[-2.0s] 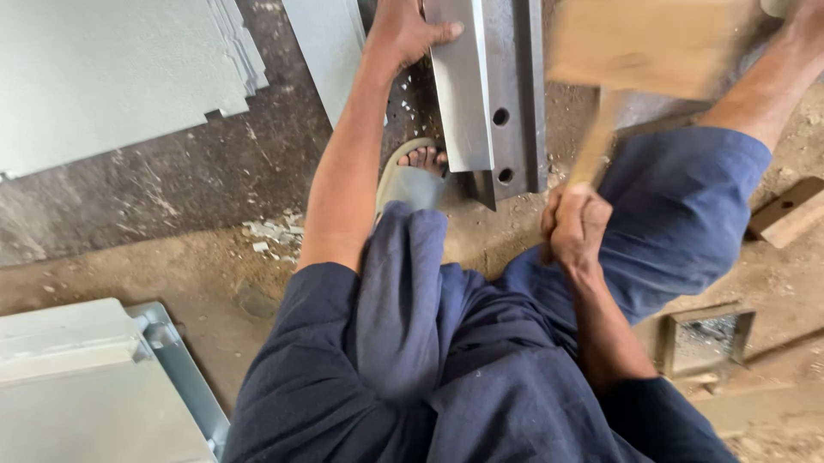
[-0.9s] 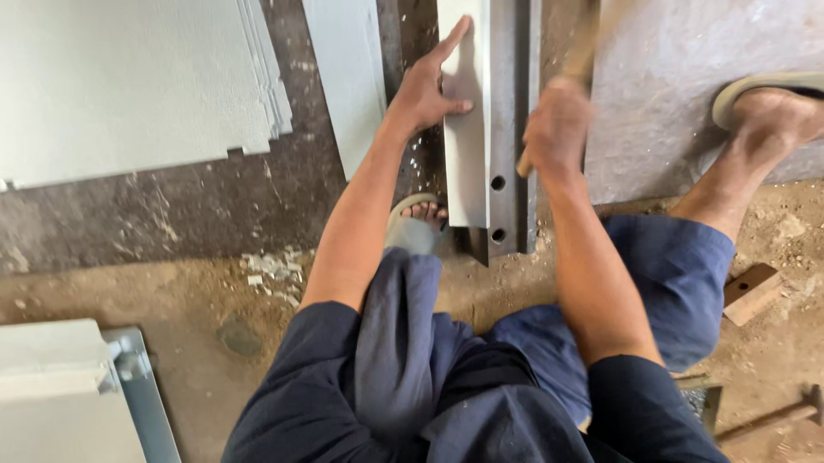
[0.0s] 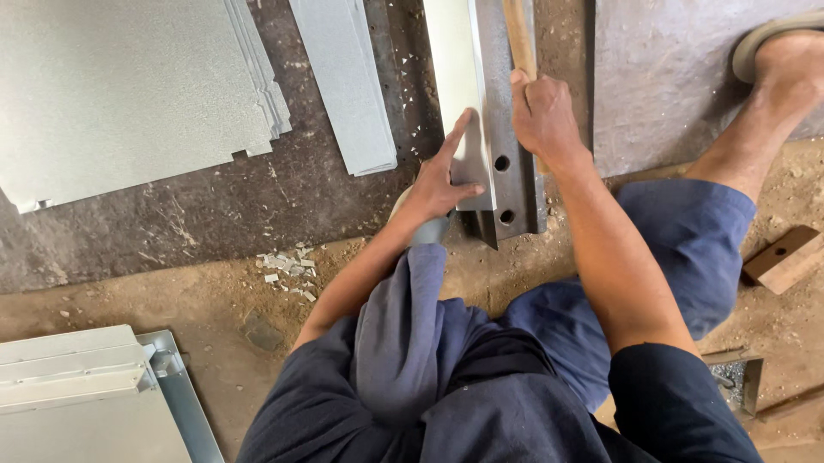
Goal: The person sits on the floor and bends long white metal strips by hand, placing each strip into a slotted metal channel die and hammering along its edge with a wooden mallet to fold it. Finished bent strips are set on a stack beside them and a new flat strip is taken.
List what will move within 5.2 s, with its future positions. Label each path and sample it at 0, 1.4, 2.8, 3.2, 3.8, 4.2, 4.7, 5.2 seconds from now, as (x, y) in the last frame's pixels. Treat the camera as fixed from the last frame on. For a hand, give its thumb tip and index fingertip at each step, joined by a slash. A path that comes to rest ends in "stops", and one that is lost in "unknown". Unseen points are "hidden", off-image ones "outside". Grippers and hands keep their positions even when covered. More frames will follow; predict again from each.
wooden mallet: (516, 28) (554, 154) (622, 128) (658, 134) (543, 142) (589, 104) (595, 68) (631, 24)
long white metal strip: (458, 80) (466, 124) (473, 130) (476, 150) (466, 96) (466, 115) (469, 128) (470, 120)
left hand: (488, 190)/(468, 100) (469, 127)/(456, 113) (477, 83)/(463, 78) (480, 112)/(466, 80) outside (470, 52)/outside (468, 51)/(450, 15) (475, 47)/outside
right hand: (514, 69)/(526, 99) (549, 226)/(536, 243) (580, 211)/(559, 223) (585, 204)/(562, 220) (550, 214)/(543, 241) (563, 189)/(552, 204) (572, 134)/(551, 154) (574, 70)/(554, 98)

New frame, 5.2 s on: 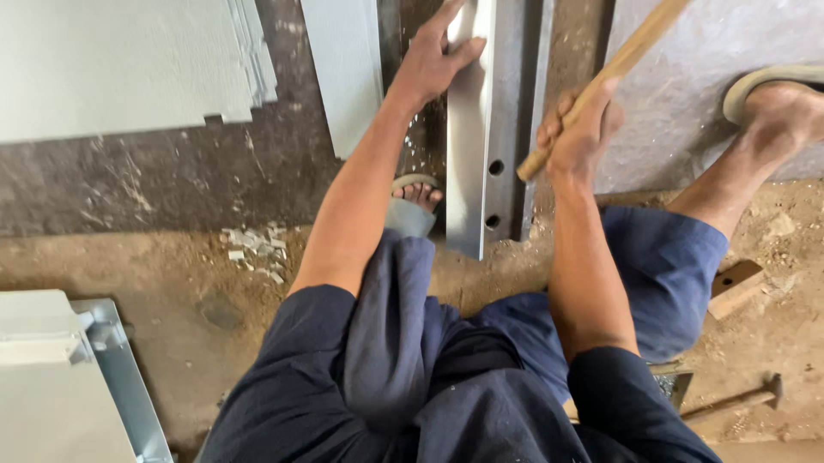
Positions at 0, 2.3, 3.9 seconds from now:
wooden mallet: (640, 45) (535, 169) (583, 198)
long white metal strip: (469, 116) (468, 147) hidden
left hand: (485, 40)/outside (465, 28)/(461, 16) (368, 116)/(317, 63)
right hand: (581, 83)/(556, 108) (525, 232)/(510, 250) unknown

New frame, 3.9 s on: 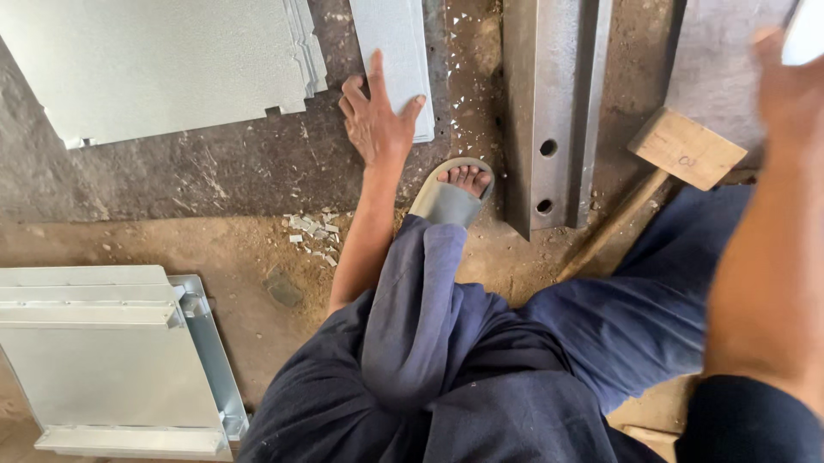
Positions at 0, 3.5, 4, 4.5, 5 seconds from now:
wooden mallet: (657, 180) (742, 223) (664, 164) (604, 140) (585, 103)
long white metal strip: (391, 49) hidden hidden (514, 94) (508, 84)

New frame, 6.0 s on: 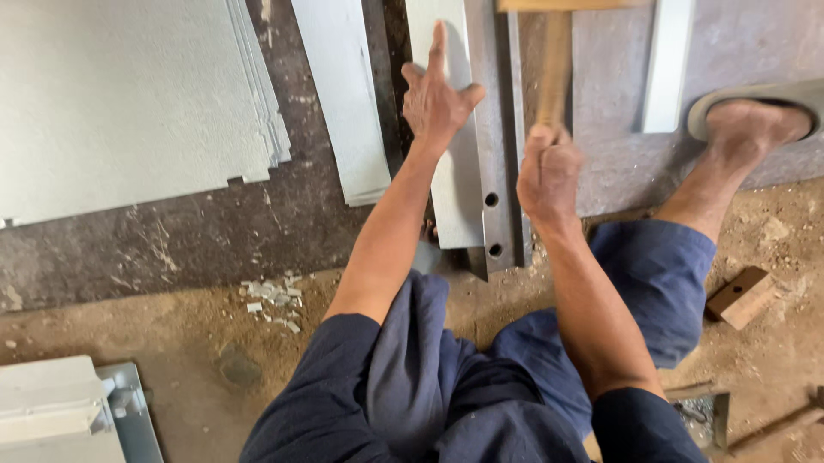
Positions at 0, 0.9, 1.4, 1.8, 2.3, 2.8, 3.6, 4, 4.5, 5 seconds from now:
wooden mallet: (556, 45) (527, 74) (543, 94) (558, 78) (526, 88) (509, 164) (507, 137) (519, 133) (523, 127) (588, 161)
long white metal strip: (449, 118) (455, 147) (457, 159) (455, 148) (457, 147) (452, 187) (448, 158) (451, 156) (453, 158) (452, 173)
left hand: (476, 93)/(434, 25) (475, 93)/(439, 43) (474, 90)/(441, 52) (479, 90)/(444, 51) (487, 90)/(439, 55) (461, 161)/(432, 114) (465, 130)/(437, 77) (464, 194)/(443, 103) (462, 192)/(444, 103) (462, 195)/(439, 114)
right hand: (536, 128)/(528, 152) (513, 106)/(517, 134) (542, 131)/(529, 159) (548, 118)/(531, 144) (529, 134)/(529, 157) (470, 218)/(493, 226) (473, 212)/(486, 222) (504, 192)/(503, 212) (519, 167)/(519, 196) (534, 208)/(531, 225)

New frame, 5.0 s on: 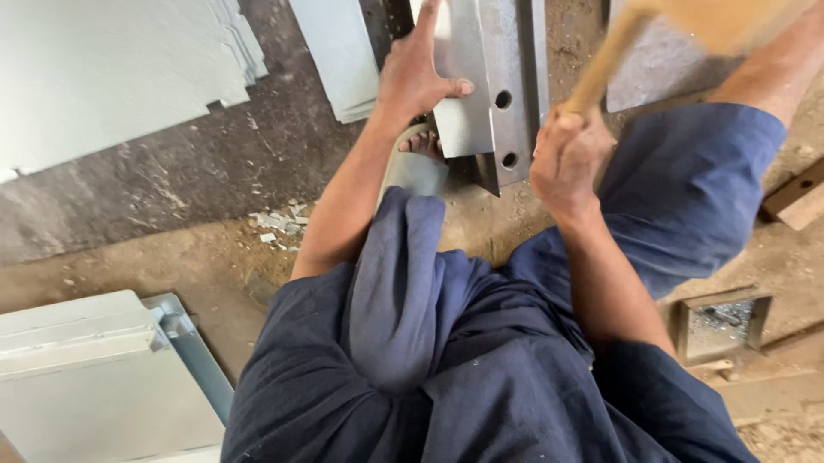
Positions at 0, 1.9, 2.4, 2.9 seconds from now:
wooden mallet: (631, 28) (564, 50) (573, 87) (580, 94)
left hand: (472, 93)/outside (468, 34)/(439, 2) unknown
right hand: (557, 101)/(553, 123) (578, 137)/(558, 158) (582, 169)/(565, 186) (583, 173)/(567, 194)

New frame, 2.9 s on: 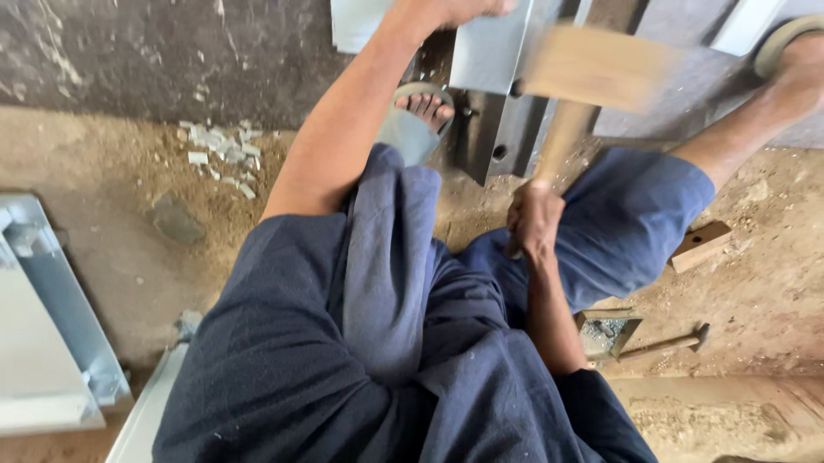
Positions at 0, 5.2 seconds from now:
wooden mallet: (573, 109) (692, 46)
right hand: (552, 185)/(531, 199) (601, 105)/(569, 121)

